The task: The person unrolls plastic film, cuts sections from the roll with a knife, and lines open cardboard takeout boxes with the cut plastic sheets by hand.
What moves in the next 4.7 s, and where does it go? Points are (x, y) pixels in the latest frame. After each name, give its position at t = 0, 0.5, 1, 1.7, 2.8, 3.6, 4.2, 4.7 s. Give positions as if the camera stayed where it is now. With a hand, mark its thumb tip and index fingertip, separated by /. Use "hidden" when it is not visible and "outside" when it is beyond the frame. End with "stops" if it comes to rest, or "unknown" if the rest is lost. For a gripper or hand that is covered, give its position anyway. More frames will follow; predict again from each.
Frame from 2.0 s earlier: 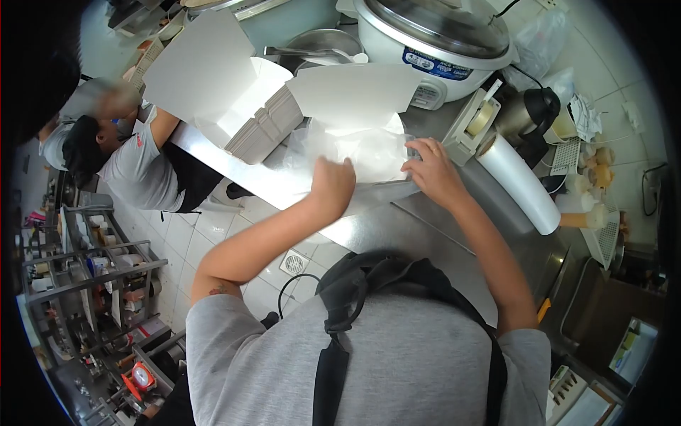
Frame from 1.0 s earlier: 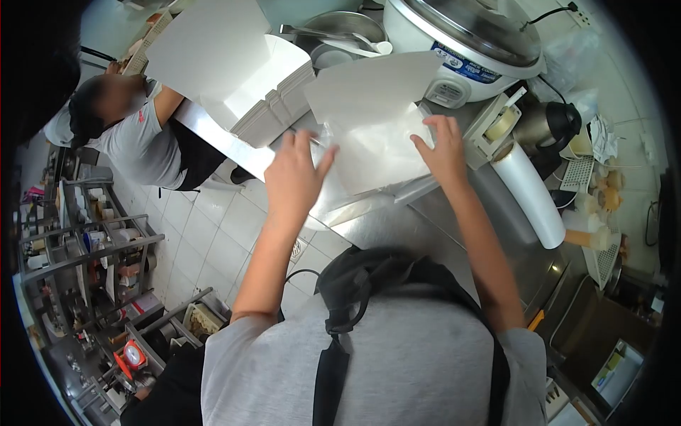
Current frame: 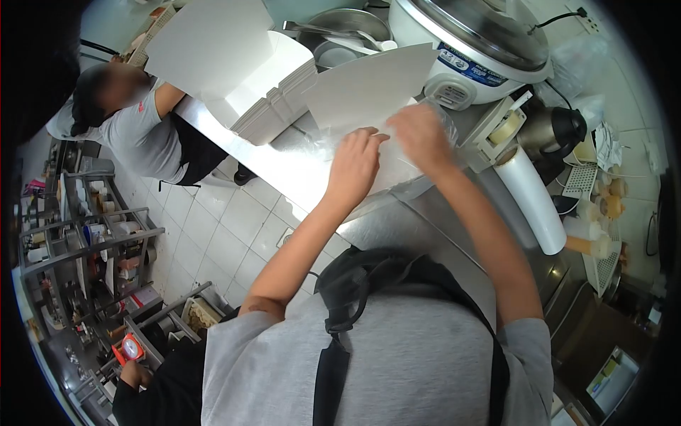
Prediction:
white cardboard takeout box: (372, 117) (378, 123) (379, 121) (387, 125) (387, 125) (385, 127) (380, 135) (392, 130)
clear plastic sheet: (385, 158) (381, 163) (373, 170) (381, 150) (387, 150) (377, 158) stops
left hand: (377, 158)/(383, 140) (353, 150)/(367, 134) (311, 168)/(336, 155) (318, 136)/(327, 134) (363, 161)/(369, 149) (369, 178)/(367, 139) (343, 169)/(348, 136) (279, 92)/(274, 77)
right hand: (399, 130)/(393, 123) (418, 160)/(400, 150) (422, 211)/(425, 208) (447, 155)/(442, 145) (427, 169)/(431, 149) (380, 173)/(367, 138) (389, 183)/(411, 145) (401, 172)/(405, 144)

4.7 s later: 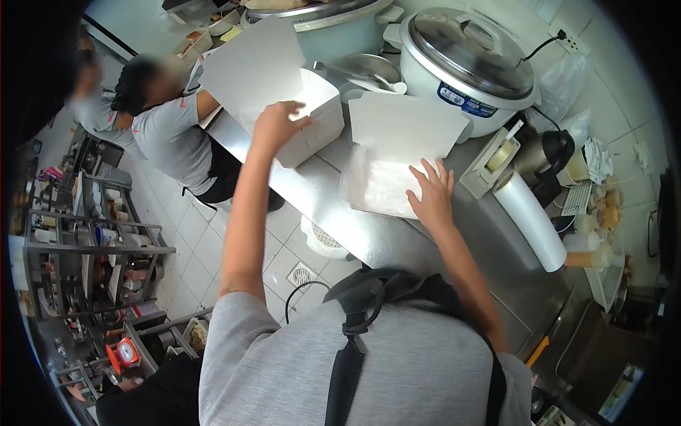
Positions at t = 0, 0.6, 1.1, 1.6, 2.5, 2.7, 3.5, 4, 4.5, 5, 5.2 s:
white cardboard takeout box: (271, 87) (271, 84) (222, 83) (402, 149) (393, 149) stops
small piece of clear tape: hidden hidden hidden hidden hidden hidden hidden hidden (453, 198) (436, 208) (428, 212)
left hand: (311, 119)/(306, 107) (302, 124)/(302, 126) (294, 131)/(294, 114) (387, 210)/(395, 204) (306, 300)/(317, 291) (303, 303)/(307, 294) (305, 313)/(306, 309) (328, 299)/(334, 298) (447, 201)/(449, 191) (427, 207)/(426, 207) (419, 201)/(419, 203)
right hand: (410, 194)/(414, 169) (422, 195)/(420, 171) (429, 189)/(439, 163) (438, 185)/(445, 162) (487, 183)/(486, 181) (492, 174)/(488, 173) (482, 184)/(474, 180) (467, 185)/(461, 185) (459, 212)/(459, 196) (457, 212)/(457, 194) (444, 218)/(436, 211)

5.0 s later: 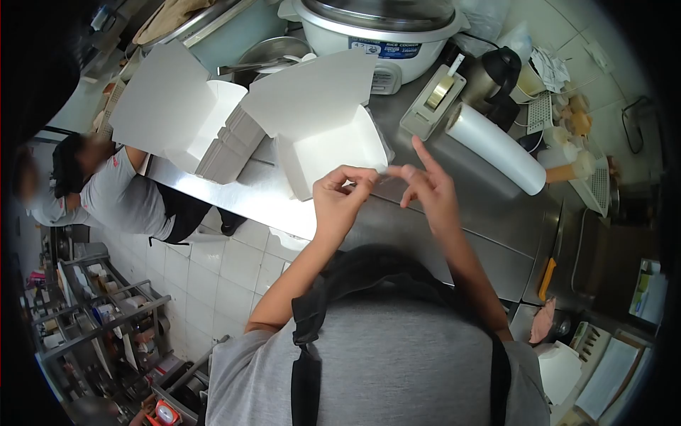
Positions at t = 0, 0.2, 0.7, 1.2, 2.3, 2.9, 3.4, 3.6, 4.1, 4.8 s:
small piece of clear tape: (382, 173) (376, 178) (368, 177) (371, 178) (332, 159) hidden hidden hidden hidden hidden
left hand: (371, 175)/(371, 175) (361, 171)/(362, 173) (361, 175)/(359, 170) (352, 188)/(362, 174) (335, 196)/(330, 180) (330, 190)/(329, 185) (452, 153)/(443, 137) (463, 140)/(449, 130) (480, 153)/(493, 133) (478, 142)/(490, 123)
right hand: (406, 169)/(401, 149) (396, 179)/(386, 174) (379, 176)/(373, 177) (377, 178)/(374, 182) (332, 158)/(333, 155) (373, 132)/(369, 120) (527, 186)/(534, 187) (536, 183)/(533, 186) (528, 179)/(543, 167) (530, 177)/(544, 165)

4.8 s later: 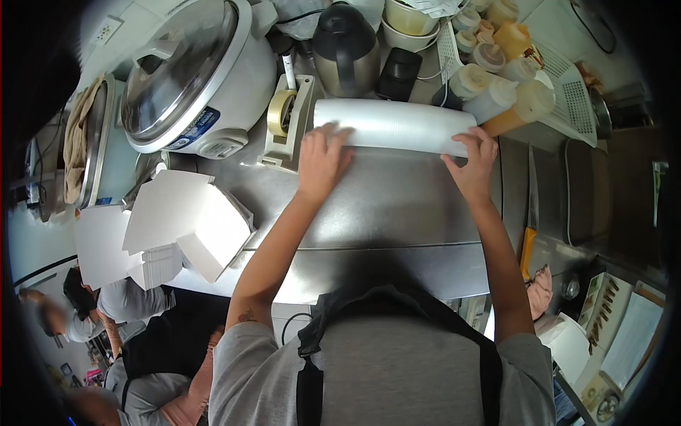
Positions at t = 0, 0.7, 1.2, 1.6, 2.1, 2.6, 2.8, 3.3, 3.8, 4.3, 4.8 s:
clear plastic sheet: hidden hidden hidden hidden hidden hidden hidden (391, 154) (404, 220) (402, 312) (381, 327)
left hand: (348, 150)/(344, 125) (329, 157)/(334, 136) (342, 161)/(316, 144) (342, 144)/(335, 135) (351, 149)/(342, 135) (428, 153)/(430, 146) (391, 143)/(394, 136) (330, 132)/(326, 128) (316, 247)/(317, 240) (327, 336)/(332, 335) (334, 355)/(333, 354)
right hand: (448, 155)/(460, 133) (466, 150)/(468, 129) (458, 162)/(474, 152) (458, 152)/(474, 137) (464, 151)/(465, 147) (438, 160)/(446, 146) (448, 156)/(450, 151) (463, 170)/(462, 165) (485, 238)/(487, 236) (458, 330)/(461, 329) (429, 352)/(433, 349)

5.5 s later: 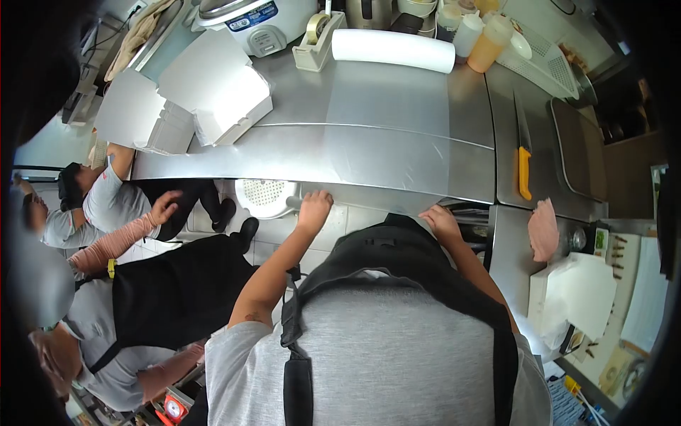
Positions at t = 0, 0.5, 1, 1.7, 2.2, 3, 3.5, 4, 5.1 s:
knife with orange handle: (524, 149) (524, 149) (524, 149) (537, 159) (454, 80) (412, 58) (409, 58) (401, 59) (484, 86)
clear plastic sheet: (387, 144) (389, 132) (388, 128) (386, 127) (387, 128) (386, 124) (386, 123) (386, 123) (388, 130)
left hand: (326, 203)/(324, 202) (325, 194)/(322, 196) (311, 184)/(307, 190) (338, 80)/(336, 86) (339, 91)/(338, 83) (338, 93)/(338, 83) (338, 93)/(337, 80) (338, 97)/(338, 76) (336, 99)/(337, 76)
right hand: (424, 217)/(423, 216) (430, 193)/(429, 189) (473, 210)/(464, 216) (532, 152)/(540, 150) (456, 80)/(455, 73) (421, 63)/(402, 51) (421, 63)/(397, 52) (424, 58)/(392, 54) (507, 90)/(477, 74)

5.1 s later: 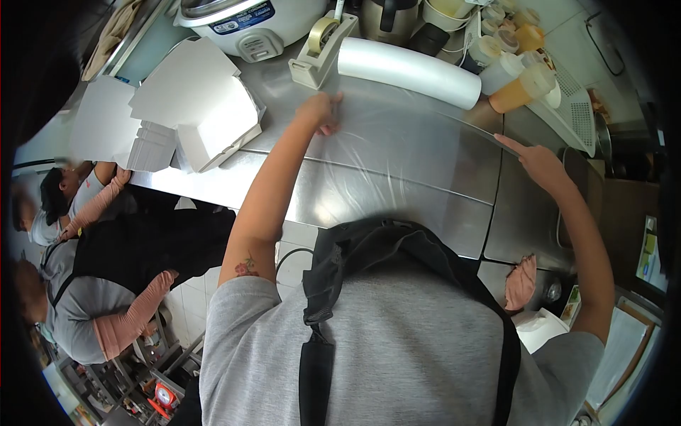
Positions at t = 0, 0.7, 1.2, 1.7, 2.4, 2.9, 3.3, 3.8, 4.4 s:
knife with orange handle: (502, 143) (536, 203) (524, 186) (521, 207) stops
clear plastic sheet: (387, 168) (394, 166) (406, 164) (412, 170) (394, 188) (330, 173) (237, 123) (200, 131) (208, 128)
left hand: (335, 129)/(339, 97) (361, 129)/(346, 120) (354, 141)/(361, 154) (393, 157)/(383, 158) (347, 160)/(350, 156) (246, 154)/(250, 142) (170, 138)/(176, 126) (144, 139)/(144, 133) (163, 150)/(170, 153)
right hand: (527, 159)/(501, 134) (532, 215)/(540, 190) (504, 190)/(516, 166) (443, 95)/(427, 65) (432, 169)/(442, 161) (392, 124)/(393, 126) (265, 41)/(272, 40) (238, 48)/(244, 48) (260, 88)/(265, 90)

